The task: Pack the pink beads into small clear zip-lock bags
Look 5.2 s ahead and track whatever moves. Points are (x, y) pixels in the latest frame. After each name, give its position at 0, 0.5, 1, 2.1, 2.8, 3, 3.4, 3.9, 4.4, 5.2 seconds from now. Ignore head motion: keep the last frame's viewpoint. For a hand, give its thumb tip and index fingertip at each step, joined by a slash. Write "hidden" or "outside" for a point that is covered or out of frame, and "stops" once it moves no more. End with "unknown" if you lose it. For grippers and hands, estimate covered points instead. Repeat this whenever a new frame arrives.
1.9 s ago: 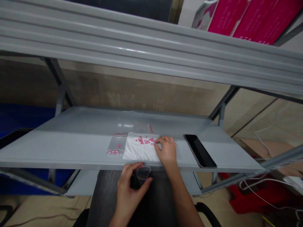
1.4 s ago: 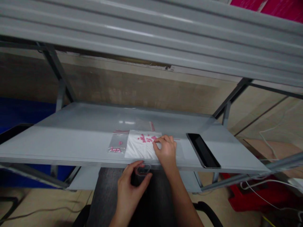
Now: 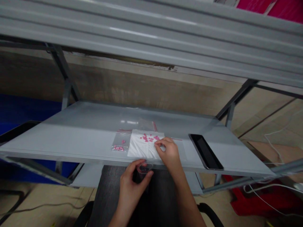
small clear zip-lock bag: (144, 169) (143, 170) (143, 169) (143, 172) (151, 187) (152, 183) (148, 184) (150, 189) (134, 189) (122, 140)
left hand: (149, 170)/(145, 162) (148, 170)/(145, 162) (148, 170)/(145, 162) (148, 171)/(146, 163) (145, 176)/(144, 181) (143, 179)/(140, 189) (142, 183)/(145, 174) (146, 183)/(150, 186) (131, 173)/(133, 179) (117, 128)/(123, 128)
right hand: (157, 144)/(155, 145) (155, 138)/(152, 139) (151, 155)/(149, 157) (149, 171)/(147, 168) (161, 180)/(161, 180) (162, 178)/(170, 181) (160, 180)/(171, 187) (157, 182)/(160, 190) (141, 179)/(135, 181) (133, 128)/(126, 127)

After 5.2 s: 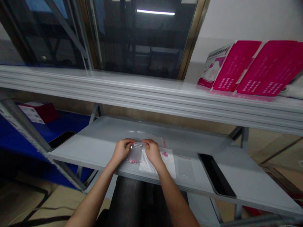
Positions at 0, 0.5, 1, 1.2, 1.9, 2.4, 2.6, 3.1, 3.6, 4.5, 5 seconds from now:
small clear zip-lock bag: (186, 168) (185, 168) (186, 189) (173, 197) (158, 196) (155, 199) (156, 191) (156, 194) (157, 182) (157, 176) (156, 176)
left hand: (133, 142)/(137, 142) (158, 154)/(164, 150) (178, 185)/(183, 192) (166, 193)/(171, 199) (151, 192)/(148, 198) (151, 199)/(149, 209) (149, 193)/(146, 205) (163, 203)/(161, 186) (159, 184)/(156, 172) (159, 180)/(156, 170) (158, 179)/(156, 170)
right hand: (145, 143)/(140, 142) (192, 169)/(187, 164) (203, 189)/(193, 190) (183, 190)/(179, 189) (153, 198)/(159, 202) (156, 201)/(156, 207) (164, 196)/(167, 202) (167, 193)/(169, 200) (171, 156)/(169, 155) (165, 162)/(164, 163) (171, 154)/(168, 154)

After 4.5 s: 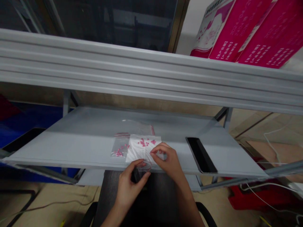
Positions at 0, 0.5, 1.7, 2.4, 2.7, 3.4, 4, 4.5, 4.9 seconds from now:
right hand: (152, 153)/(151, 154) (159, 143)/(157, 143) (158, 144)/(156, 145) (154, 149)/(152, 149) (155, 142)/(154, 144) (151, 155)/(149, 158) (164, 143)/(162, 142) (148, 165)/(145, 164) (154, 170)/(152, 171)

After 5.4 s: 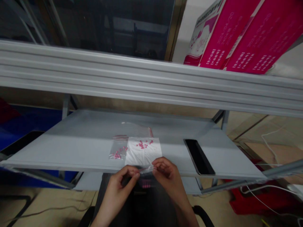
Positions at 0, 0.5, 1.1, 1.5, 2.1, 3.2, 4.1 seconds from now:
small clear zip-lock bag: (146, 178) (139, 180) (133, 187) (127, 184) (115, 160) (118, 147) (118, 147)
small clear zip-lock bag: hidden hidden hidden hidden hidden (142, 134) (144, 185)
left hand: (139, 173)/(139, 176) (133, 172)/(132, 178) (130, 178)/(133, 184) (118, 177)/(121, 185) (112, 145)/(114, 149) (142, 134)/(140, 134) (135, 181)/(134, 186)
right hand: (152, 171)/(152, 166) (148, 169)/(147, 174) (140, 180)/(136, 187) (136, 177)/(133, 185) (121, 146)/(115, 148) (147, 137)/(143, 135) (145, 185)/(149, 191)

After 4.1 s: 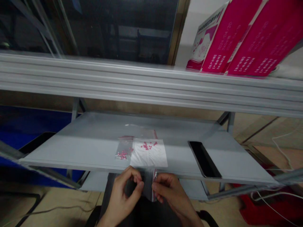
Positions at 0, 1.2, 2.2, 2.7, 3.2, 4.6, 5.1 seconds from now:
small clear zip-lock bag: (150, 185) (147, 188) (145, 171) (144, 169) stops
left hand: (140, 180)/(140, 185) (154, 198)/(151, 173) (151, 176)/(147, 162) (150, 170)/(147, 162) stops
right hand: (150, 184)/(155, 191) (155, 187)/(157, 192) (159, 144)/(156, 145) (147, 165)/(145, 166) (157, 142)/(153, 143) (157, 146)/(155, 146) (157, 146)/(154, 147)

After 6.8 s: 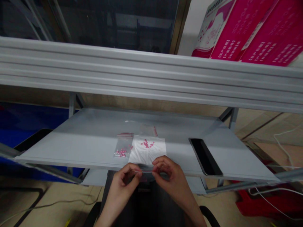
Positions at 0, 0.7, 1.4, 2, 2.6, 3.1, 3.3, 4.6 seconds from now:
small clear zip-lock bag: (147, 175) (143, 172) (131, 173) (113, 193) (103, 152) (110, 147) (111, 149) (106, 149)
left hand: (142, 172)/(141, 176) (140, 175)/(144, 165) (112, 164)/(115, 170) (107, 177)/(107, 183) (96, 141)/(96, 144) (105, 140)/(104, 138) (109, 136)/(107, 129) (135, 181)/(136, 181)
right hand: (154, 173)/(153, 166) (153, 169)/(159, 173) (147, 164)/(153, 174) (128, 177)/(122, 170) (105, 140)/(99, 143) (121, 133)/(114, 133) (145, 128)/(137, 125) (148, 177)/(149, 185)

